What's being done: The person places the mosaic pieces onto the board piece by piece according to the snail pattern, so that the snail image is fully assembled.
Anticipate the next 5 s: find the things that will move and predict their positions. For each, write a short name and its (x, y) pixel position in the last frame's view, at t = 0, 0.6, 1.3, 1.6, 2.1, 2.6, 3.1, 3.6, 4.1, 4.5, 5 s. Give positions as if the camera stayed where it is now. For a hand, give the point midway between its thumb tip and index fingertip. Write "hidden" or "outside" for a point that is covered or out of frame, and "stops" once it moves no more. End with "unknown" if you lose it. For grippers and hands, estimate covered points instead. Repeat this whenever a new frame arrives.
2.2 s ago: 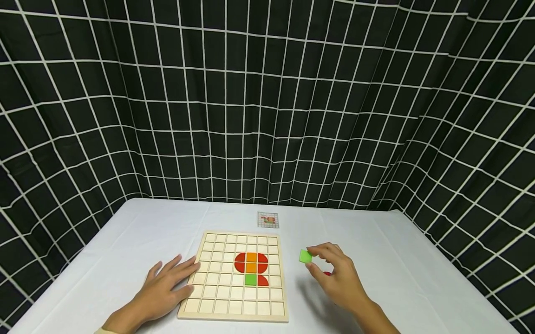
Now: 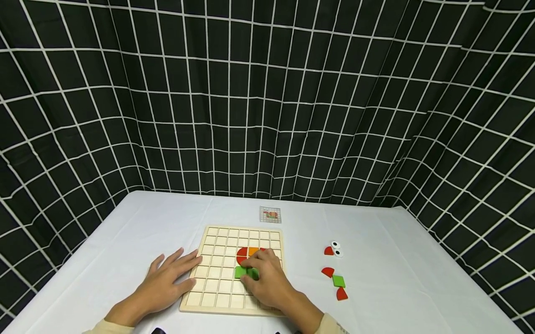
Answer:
red quarter-circle tile: (341, 294) (341, 294) (341, 294) (341, 294) (341, 294) (342, 294) (334, 290) (333, 285) (319, 269) (301, 261) (273, 254)
right hand: (245, 272) (249, 269) (306, 256) (321, 259) (343, 274) (344, 296) (339, 290) (337, 288) (324, 273) (305, 266) (275, 257)

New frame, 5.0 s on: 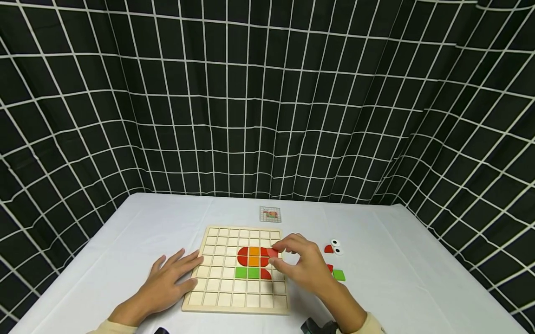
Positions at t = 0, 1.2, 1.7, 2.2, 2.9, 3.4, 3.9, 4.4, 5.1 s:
red quarter-circle tile: (273, 252) (231, 258) (229, 267) stops
right hand: (275, 255) (234, 261) (231, 269) (231, 271) (261, 247) (306, 240) (333, 246) (343, 258) (340, 270)

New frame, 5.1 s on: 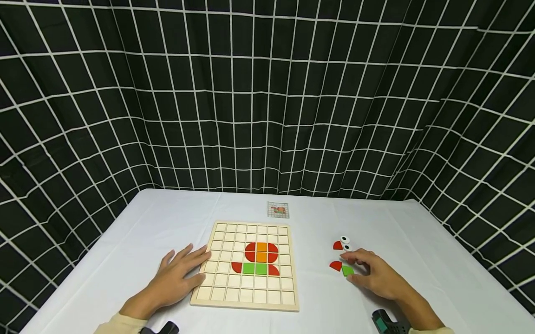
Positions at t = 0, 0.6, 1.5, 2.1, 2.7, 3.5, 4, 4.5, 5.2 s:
green square tile: (348, 271) (347, 264) (323, 239) (281, 236) (246, 240) (237, 254) stops
right hand: (349, 268) (350, 264) (326, 241) (284, 238) (248, 242) (239, 253) (240, 254) (241, 252) (275, 226)

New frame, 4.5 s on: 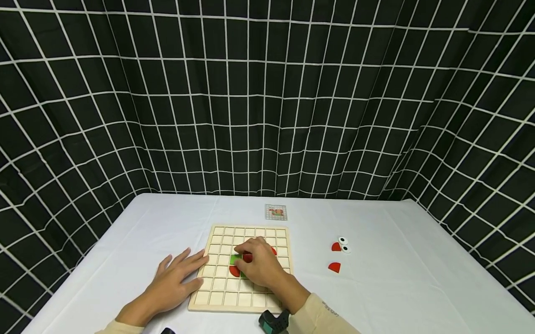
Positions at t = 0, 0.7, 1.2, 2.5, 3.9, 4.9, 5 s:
red quarter-circle tile: (336, 247) (336, 247) (336, 247) (336, 247) (338, 250) (315, 232) (309, 231)
right hand: (239, 255) (272, 228) (317, 223) (344, 242) (339, 251) (315, 233) (309, 232)

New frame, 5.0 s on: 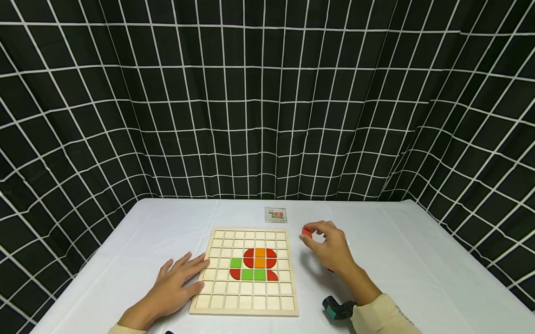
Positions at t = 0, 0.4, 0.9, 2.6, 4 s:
red quarter-circle tile: (307, 232) (281, 232) (249, 236) (236, 250) (236, 252)
right hand: (308, 233) (280, 233) (250, 236) (238, 249) (322, 233)

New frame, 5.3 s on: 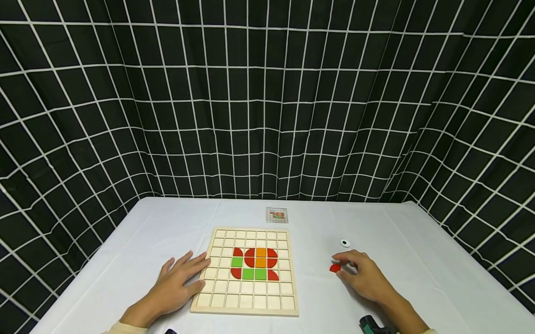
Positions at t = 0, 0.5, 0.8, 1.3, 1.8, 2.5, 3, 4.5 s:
red quarter-circle tile: (335, 268) (334, 267) (336, 263) (322, 247) (288, 233) (242, 230) (229, 240) (226, 251)
right hand: (340, 266) (340, 269) (341, 263) (327, 248) (292, 233) (247, 230) (234, 239) (244, 223)

